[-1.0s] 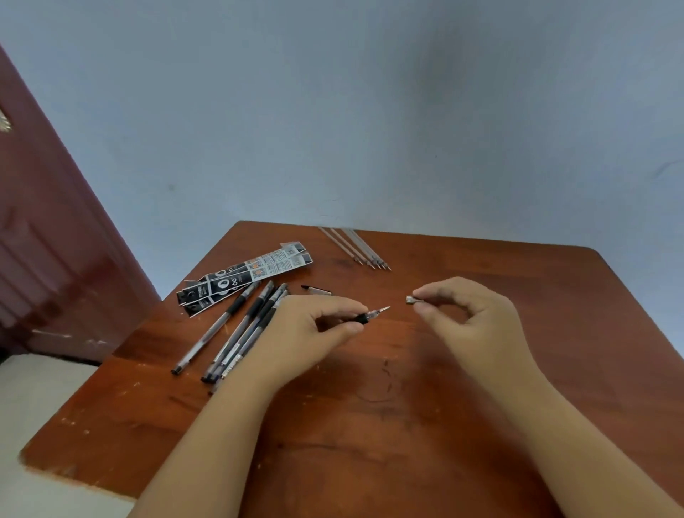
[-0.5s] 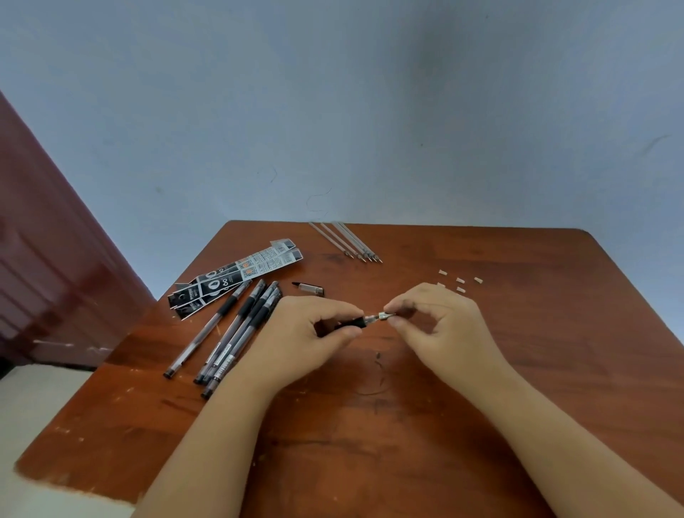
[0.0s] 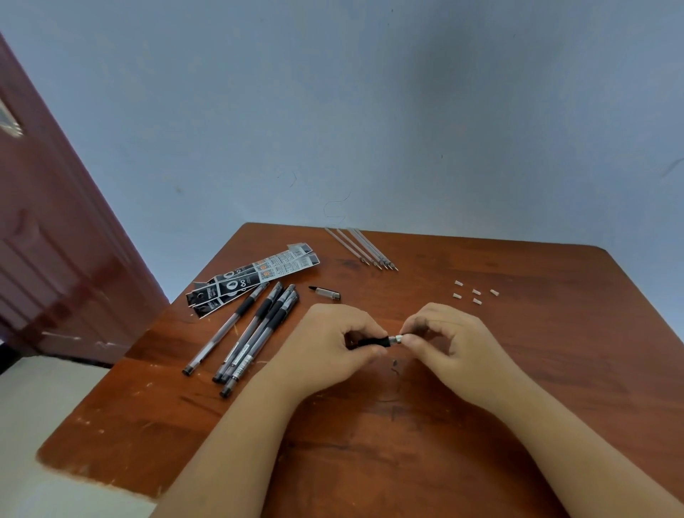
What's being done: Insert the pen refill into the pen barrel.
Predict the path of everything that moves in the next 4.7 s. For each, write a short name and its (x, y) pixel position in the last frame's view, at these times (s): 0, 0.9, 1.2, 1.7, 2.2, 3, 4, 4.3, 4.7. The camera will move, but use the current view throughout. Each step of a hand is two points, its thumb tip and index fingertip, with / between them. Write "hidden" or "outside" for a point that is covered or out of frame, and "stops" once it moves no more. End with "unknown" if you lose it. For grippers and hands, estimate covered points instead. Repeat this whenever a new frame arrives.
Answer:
gel pen barrel with black grip: (370, 343) (369, 334) (369, 337) (367, 332) (336, 319) (288, 290) (355, 328) (356, 329) (362, 337)
silver pen tip cone: (398, 340) (404, 328) (402, 333) (401, 325) (371, 312) (310, 275) hidden hidden hidden
clear and black pen cap: (326, 293) (326, 293) (326, 293) (326, 293) (330, 291) (337, 289) (396, 324) (398, 328) (405, 337)
left hand: (387, 346)/(394, 332) (388, 338)/(394, 327) (392, 344)/(394, 331) (397, 339)/(391, 332) (360, 313)/(364, 303) (299, 277)/(304, 270) (377, 325)/(377, 308) (365, 337)/(372, 329) (368, 338)/(377, 329)
right hand: (400, 334)/(393, 340) (404, 334)/(391, 319) (404, 323)/(399, 341) (403, 320)/(393, 325) (389, 327)/(375, 303) (341, 284)/(336, 279) (397, 324)/(386, 324) (394, 332)/(385, 324) (398, 344)/(392, 333)

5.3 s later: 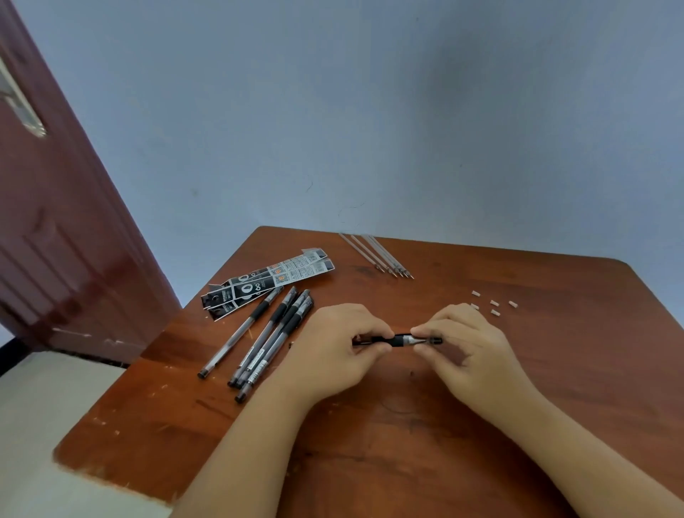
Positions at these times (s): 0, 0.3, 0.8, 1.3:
gel pen barrel with black grip: (378, 341) (377, 334) (319, 329) (312, 316)
clear and black pen cap: (423, 341) (418, 332) (331, 320) (318, 311)
left hand: (391, 345)/(395, 334) (390, 327)/(398, 314) (317, 318)/(313, 319) (304, 326)/(304, 311)
right hand: (415, 341)/(410, 336) (413, 343)/(404, 325) (401, 345)/(399, 309) (406, 348)/(400, 314)

